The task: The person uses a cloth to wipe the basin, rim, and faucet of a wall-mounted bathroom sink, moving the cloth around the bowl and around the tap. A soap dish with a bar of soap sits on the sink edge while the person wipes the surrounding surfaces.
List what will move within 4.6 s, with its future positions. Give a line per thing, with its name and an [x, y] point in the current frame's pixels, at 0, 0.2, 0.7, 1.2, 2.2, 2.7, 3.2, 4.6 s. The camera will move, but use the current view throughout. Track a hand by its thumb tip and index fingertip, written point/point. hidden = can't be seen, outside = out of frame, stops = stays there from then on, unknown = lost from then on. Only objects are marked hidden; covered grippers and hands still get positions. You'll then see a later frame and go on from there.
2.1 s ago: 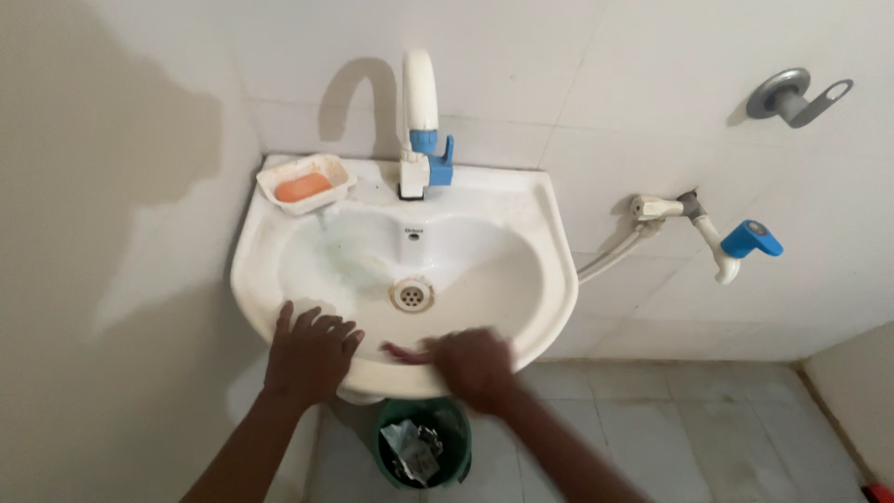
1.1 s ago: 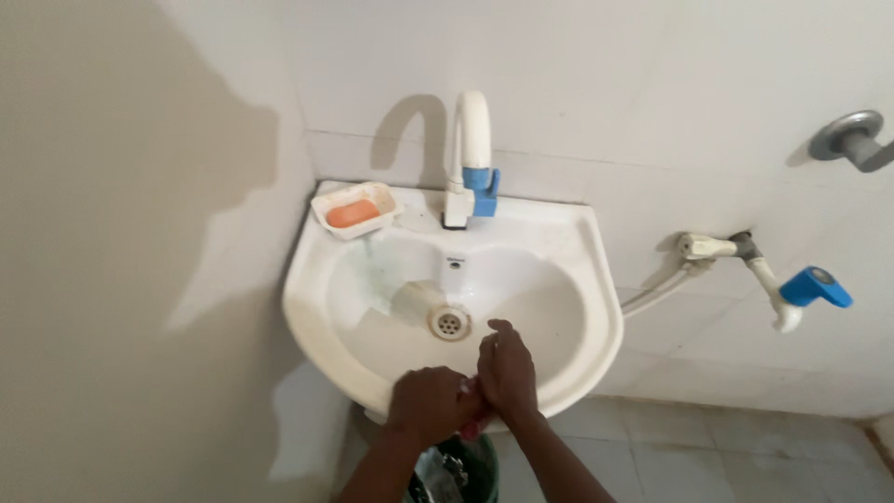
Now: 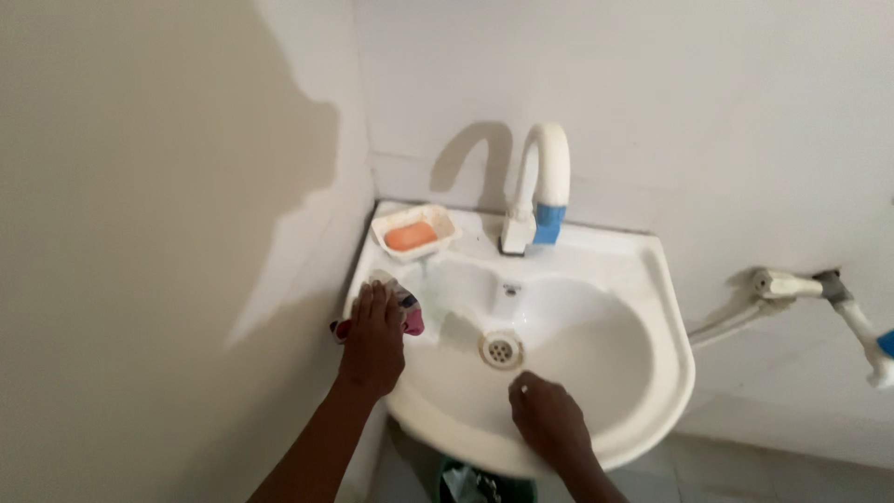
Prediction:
pink patterned cloth: [394, 307] [416, 342] [482, 438] [403, 355] [528, 271] [602, 264] [640, 265] [546, 266]
left hand: [396, 329]/[391, 294] [421, 363]/[417, 325] [555, 454]/[541, 453] [407, 361]/[409, 346] [493, 318]/[484, 258] [501, 312]/[485, 252] stops
right hand: [517, 385]/[519, 394] [512, 387]/[517, 398] [552, 366]/[546, 396] [498, 398]/[508, 391] [535, 292]/[527, 279] [601, 291]/[619, 253] [626, 292]/[624, 258] [541, 305]/[540, 262]

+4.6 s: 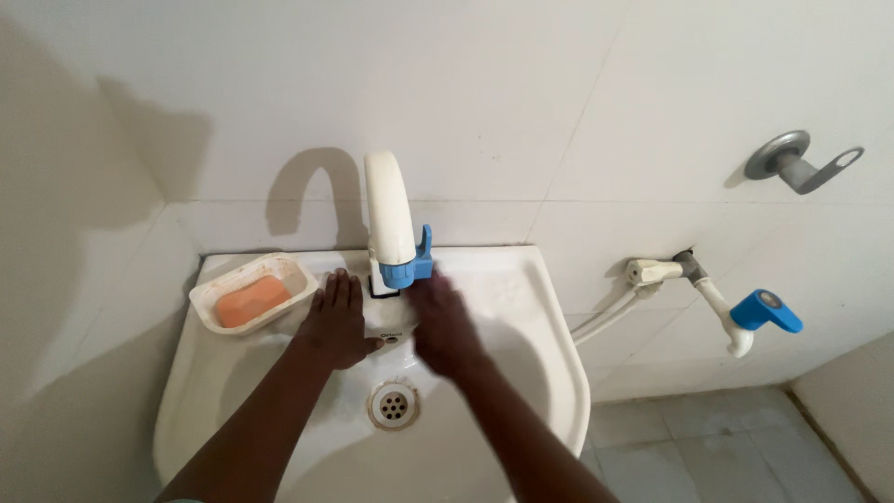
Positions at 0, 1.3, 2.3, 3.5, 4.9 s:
pink patterned cloth: [423, 286] [412, 289] [503, 271] [538, 338] hidden
left hand: [383, 344]/[354, 278] [346, 372]/[341, 308] [385, 351]/[361, 298] [377, 399]/[374, 321] [343, 490]/[336, 478]
right hand: [425, 330]/[416, 283] [447, 312]/[403, 293] [502, 301]/[497, 270] [548, 388]/[526, 358] [363, 481]/[370, 484]

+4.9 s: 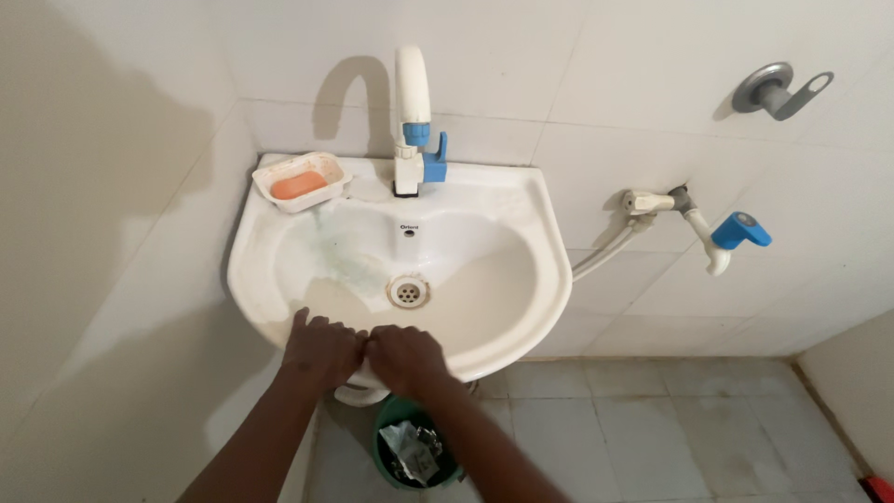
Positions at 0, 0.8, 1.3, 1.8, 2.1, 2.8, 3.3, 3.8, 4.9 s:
pink patterned cloth: hidden [412, 352] [382, 340] [365, 326] [427, 338] [334, 315] [302, 294] [281, 240] [381, 194]
left hand: [358, 348]/[353, 346] [413, 331]/[413, 334] [384, 347]/[380, 347] [375, 338]/[372, 318] [420, 355]/[423, 330] [337, 335]/[337, 309] [302, 316]/[303, 285] [284, 267]/[270, 226] [303, 238]/[273, 187]
right hand: [375, 346]/[381, 355] [428, 299]/[431, 283] [469, 322]/[473, 324] [462, 330]/[468, 332] [457, 330]/[466, 333] [460, 332]/[467, 337] [463, 340]/[468, 342] [450, 344]/[459, 342] [379, 200]/[383, 199]

